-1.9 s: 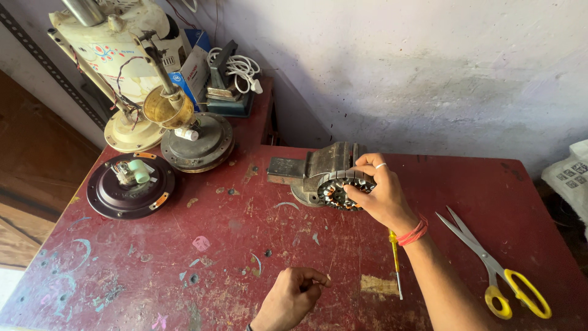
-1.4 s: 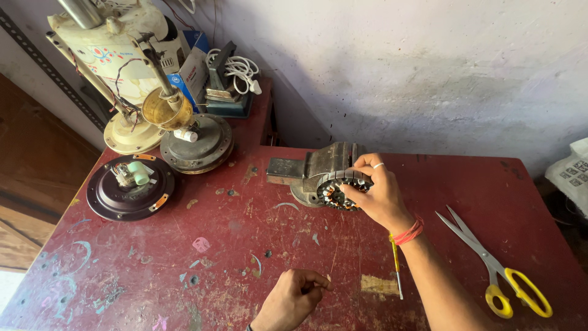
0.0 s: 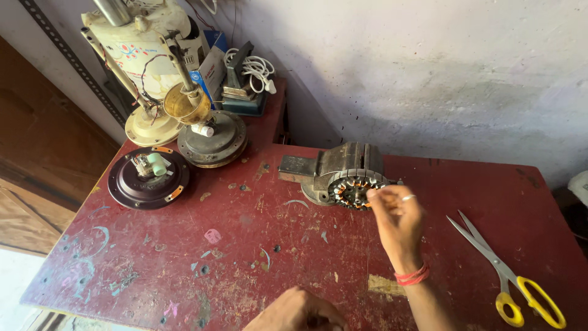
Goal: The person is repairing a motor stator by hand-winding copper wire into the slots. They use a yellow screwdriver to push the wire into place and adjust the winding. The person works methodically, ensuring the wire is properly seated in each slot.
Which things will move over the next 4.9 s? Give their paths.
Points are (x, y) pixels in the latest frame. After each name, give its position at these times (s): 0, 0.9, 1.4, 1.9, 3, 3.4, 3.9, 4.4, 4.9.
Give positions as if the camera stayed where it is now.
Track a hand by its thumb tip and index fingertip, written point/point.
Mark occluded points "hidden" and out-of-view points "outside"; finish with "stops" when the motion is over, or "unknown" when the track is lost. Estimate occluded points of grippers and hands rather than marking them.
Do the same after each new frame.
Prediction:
thin copper wire: (360, 248) (353, 233) (355, 192) (349, 178) (357, 198) (355, 207) (355, 221) (362, 237) (363, 250)
left hand: (332, 328)/(342, 325) (339, 268)/(348, 266) (353, 186)/(353, 181) (347, 178)/(346, 181) (362, 202)/(369, 208) (352, 213)/(363, 218) (351, 236)/(359, 238) (365, 260)/(369, 264) (360, 296)/(368, 295)
right hand: (373, 193)/(380, 192) (352, 206)/(349, 206) (361, 191)/(358, 186) (355, 160)/(357, 158) (353, 163)/(355, 165) (356, 164)/(361, 169) (357, 166)/(360, 171) (355, 187)/(358, 162) (353, 190)/(359, 162)

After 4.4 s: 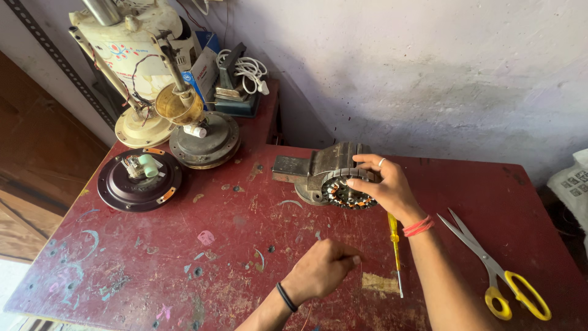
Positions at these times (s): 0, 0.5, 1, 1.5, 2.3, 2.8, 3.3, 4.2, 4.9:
thin copper wire: (357, 234) (359, 246) (359, 246) (357, 234) (354, 241) (346, 242) (343, 259) (341, 254) (353, 237)
left hand: (361, 256)/(365, 261) (357, 292)/(364, 291) (337, 298)/(341, 293) (345, 200)/(354, 171) (337, 217)/(351, 198) (344, 207)/(351, 191) (344, 207)/(348, 189) (341, 228)/(348, 214) (336, 221)/(345, 199)
right hand: (351, 184)/(353, 160) (348, 187)/(354, 160) (354, 189)/(359, 160) (358, 205)/(366, 170) (354, 214)/(362, 195) (371, 204)/(379, 196) (349, 226)/(351, 226) (336, 256)/(336, 256) (354, 194)/(355, 189)

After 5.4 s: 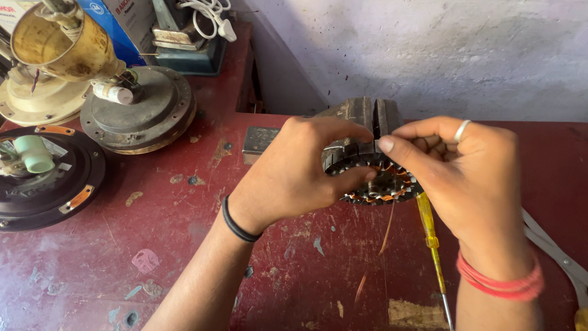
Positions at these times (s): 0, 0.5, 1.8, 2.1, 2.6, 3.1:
thin copper wire: (390, 221) (385, 237) (396, 199) (417, 225) (416, 236) (415, 237)
left hand: (370, 177)/(370, 139) (377, 167)/(371, 127) (352, 167)/(374, 138) (349, 164)/(374, 134) (337, 175)/(384, 135) (351, 164)/(378, 138)
right hand: (386, 144)/(393, 133) (380, 208)/(388, 208) (406, 128)/(411, 128) (406, 154)/(412, 143) (421, 181)/(418, 166) (414, 197)/(412, 180)

